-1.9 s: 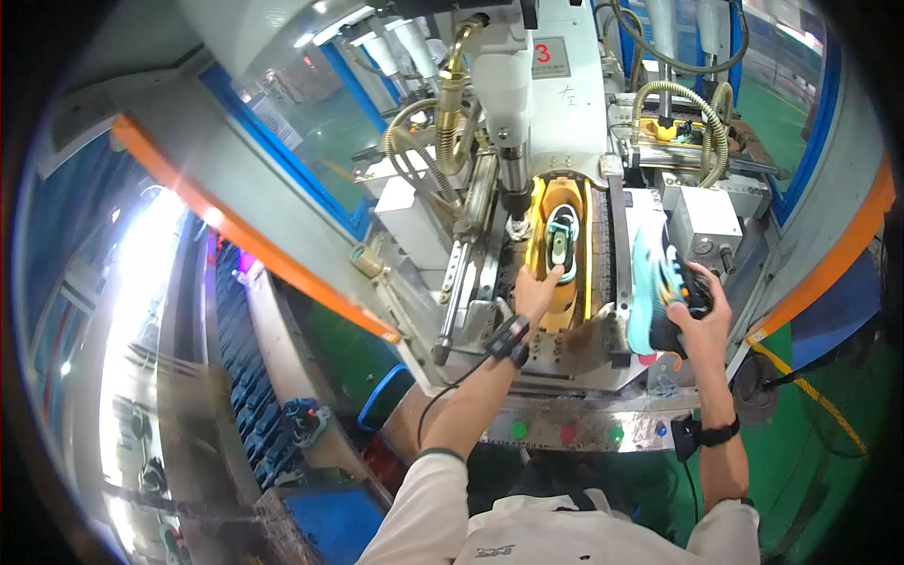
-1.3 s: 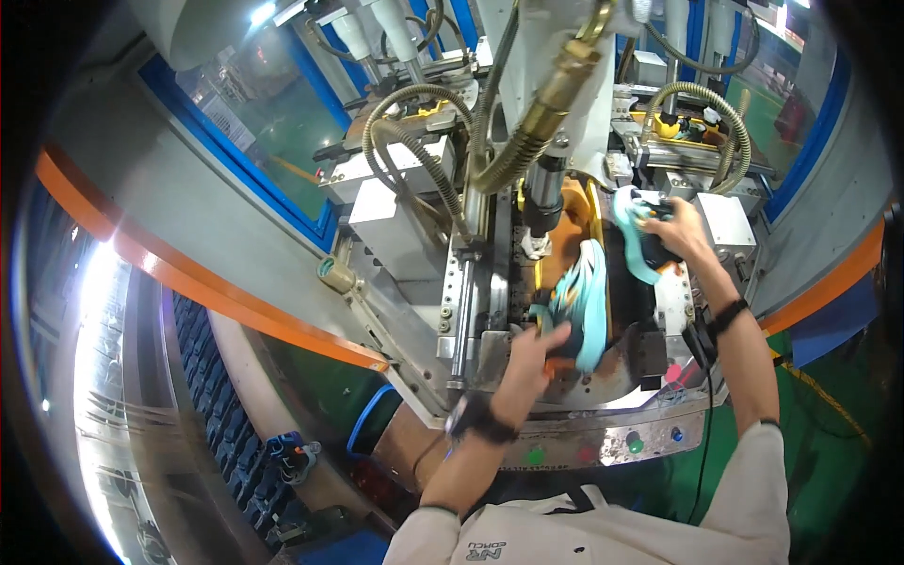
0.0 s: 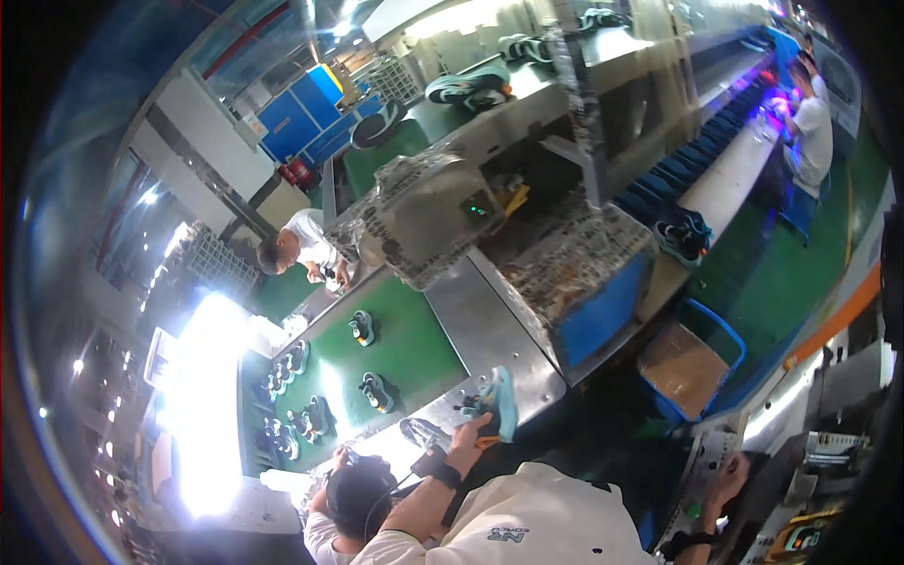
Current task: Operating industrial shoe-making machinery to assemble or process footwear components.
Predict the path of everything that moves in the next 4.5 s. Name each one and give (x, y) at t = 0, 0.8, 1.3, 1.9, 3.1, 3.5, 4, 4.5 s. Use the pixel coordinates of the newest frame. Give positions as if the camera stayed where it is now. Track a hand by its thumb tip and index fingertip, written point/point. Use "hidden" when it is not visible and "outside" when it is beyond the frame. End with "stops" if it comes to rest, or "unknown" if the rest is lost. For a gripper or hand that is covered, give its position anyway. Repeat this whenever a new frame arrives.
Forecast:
black and mint sneaker: (492, 405) (410, 398) (405, 378) (395, 380) stops
black and mint sneaker: (470, 90) (470, 90) (466, 85) (458, 73) hidden hidden hidden hidden
black and mint sneaker: hidden hidden hidden hidden hidden (786, 539) (706, 401) (612, 435)
left hand: (489, 414)/(489, 415) (426, 411)/(410, 413) (421, 394)/(402, 391) (480, 314)/(494, 301) unknown
right hand: (731, 457)/(737, 451) (433, 112)/(437, 80) unknown

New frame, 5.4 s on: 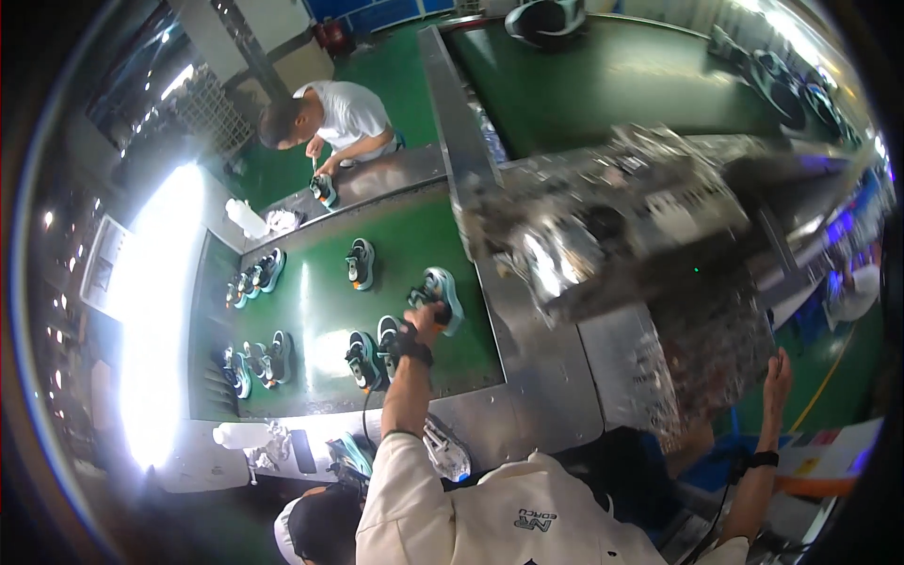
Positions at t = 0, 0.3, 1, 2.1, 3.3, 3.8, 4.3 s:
black and mint sneaker: (439, 299) (386, 239) hidden (398, 281) stops
black and mint sneaker: (545, 20) (545, 20) (537, 14) (723, 350) outside outside outside
left hand: (437, 303)/(434, 308) (387, 233)/(378, 229) (541, 23)/(518, 6) (708, 358)/(718, 302) outside outside outside
right hand: (777, 358)/(780, 352) (773, 345)/(772, 351) (753, 327)/(752, 332) (758, 392)/(788, 340) unknown

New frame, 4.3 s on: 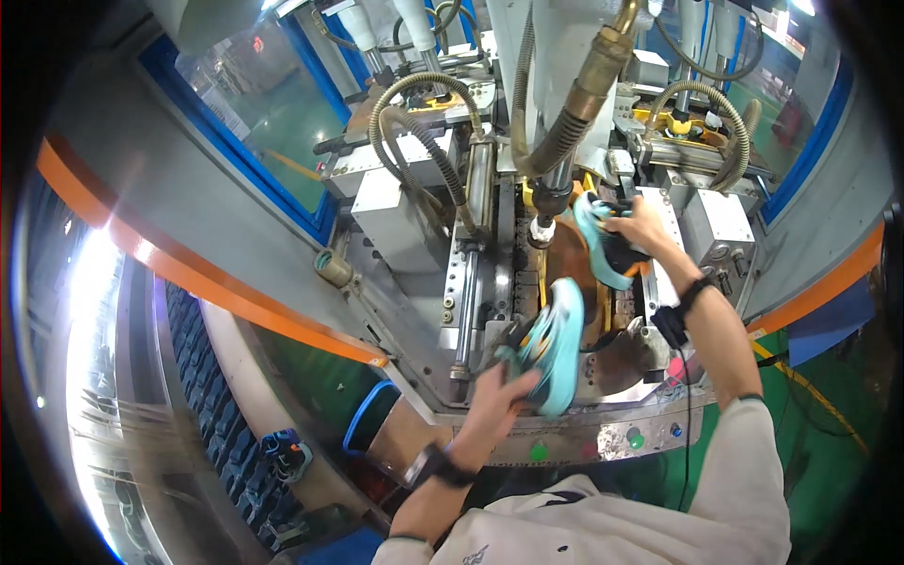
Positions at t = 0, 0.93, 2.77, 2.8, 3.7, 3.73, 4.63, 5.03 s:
black and mint sneaker: (607, 240) (558, 212) (558, 212) (558, 212) hidden hidden hidden hidden
black and mint sneaker: (548, 349) outside outside outside hidden hidden hidden hidden
left hand: (532, 377)/(529, 358) outside unknown
right hand: (611, 225)/(629, 209) (514, 431)/(508, 429) (499, 412)/(507, 409) (499, 410)/(507, 408) outside/(245, 551) outside outside outside

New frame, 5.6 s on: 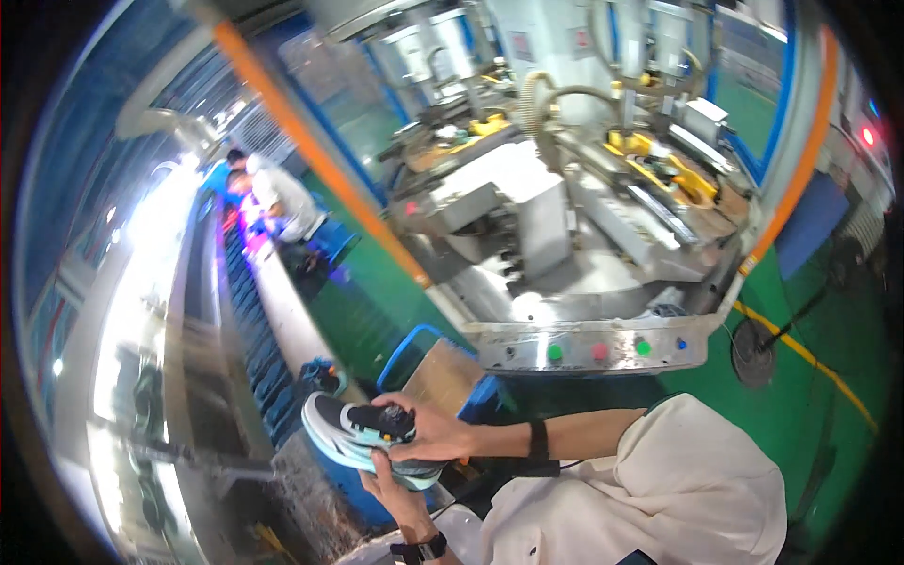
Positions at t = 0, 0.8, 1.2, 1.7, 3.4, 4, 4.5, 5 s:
black and mint sneaker: (370, 439) (721, 217) (660, 178) (594, 201) hidden hidden hidden hidden
black and mint sneaker: hidden (592, 209) (607, 233) (455, 330) outside outside outside hidden
black and mint sneaker: hidden hidden hidden hidden outside outside outside (307, 515)
left hand: (371, 453)/(369, 437) (614, 208)/(586, 201) (604, 222)/(602, 219) (456, 390)/(447, 387) outside unknown
right hand: (393, 453)/(375, 404) (730, 227)/(738, 207) (660, 168)/(674, 164) (590, 196)/(605, 179) (322, 392)/(321, 383) (299, 450)/(298, 443) (302, 458)/(295, 449) (290, 498)/(247, 476)

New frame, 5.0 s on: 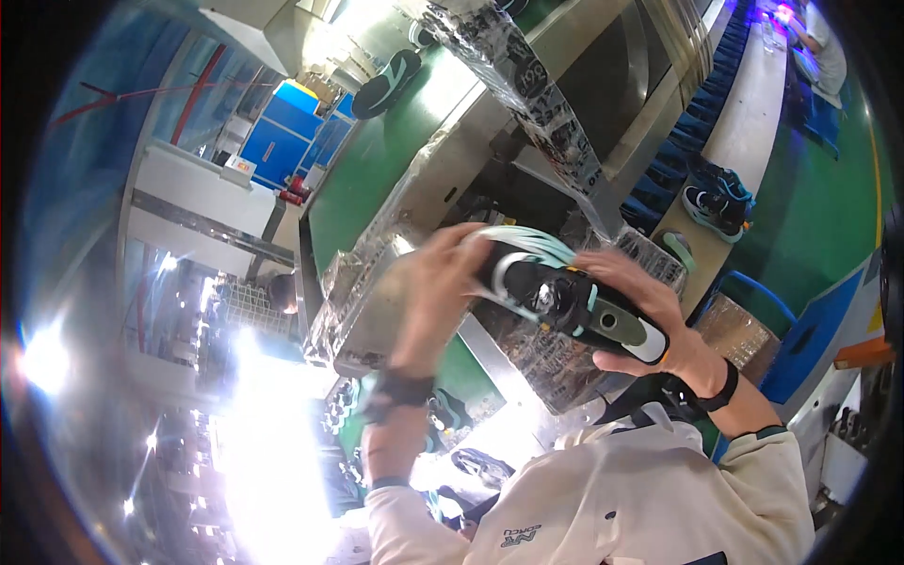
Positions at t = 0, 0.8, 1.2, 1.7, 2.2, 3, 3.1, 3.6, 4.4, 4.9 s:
black and mint sneaker: (565, 294) (589, 269) (599, 249) (580, 251) (592, 245) (607, 259) (594, 262) (587, 262) (607, 263) (584, 263)
left hand: (467, 241)/(470, 229) (309, 493)/(297, 481) (329, 442)/(335, 427) (356, 428)/(365, 441) (320, 458)/(345, 458) (319, 476)/(343, 467) (325, 463)/(351, 461) (336, 451)/(370, 492) (325, 480)/(366, 499) (341, 472)/(394, 563)
right hand: (598, 354)/(599, 260) (591, 297)/(592, 244) (590, 282)/(606, 216) (581, 285)/(601, 246) (589, 290)/(606, 227) (591, 291)/(608, 236) (587, 293)/(604, 237) (587, 293)/(603, 241) (597, 291)/(612, 237) (589, 289)/(599, 242)

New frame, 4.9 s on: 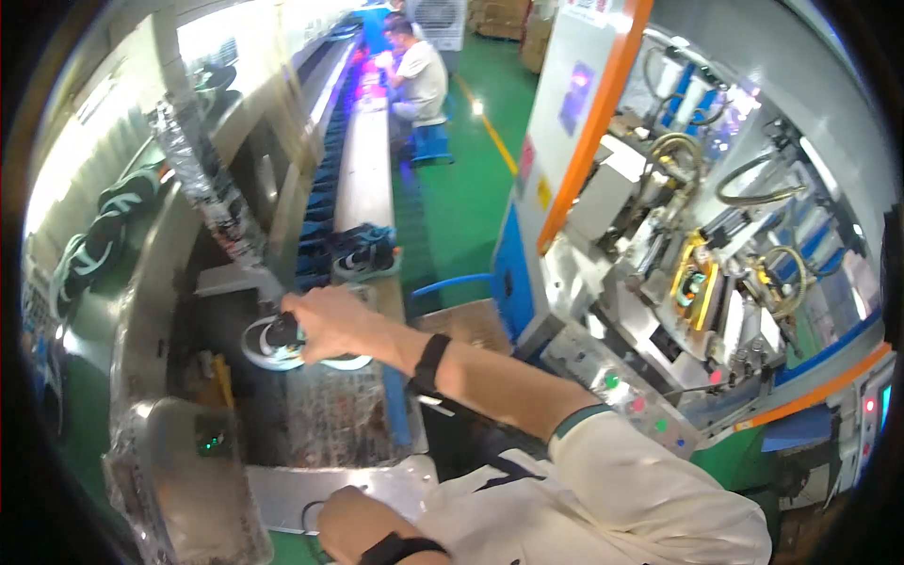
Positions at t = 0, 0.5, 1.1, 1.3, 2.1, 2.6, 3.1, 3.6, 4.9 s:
black and mint sneaker: (691, 287) (691, 287) (691, 287) (691, 287) (691, 303) (591, 302) (550, 419) (432, 508) outside
black and mint sneaker: (298, 342) (314, 332) (718, 323) (757, 335) (752, 315) (689, 291) (699, 288) (699, 288) hidden
right hand: (316, 349)/(297, 310) (351, 356)/(339, 309) (721, 347)/(720, 344) (764, 353)/(763, 346) (756, 311)/(762, 316) (688, 279)/(701, 281) (591, 369)/(590, 361) (571, 333)/(569, 324) (356, 274)/(361, 271)

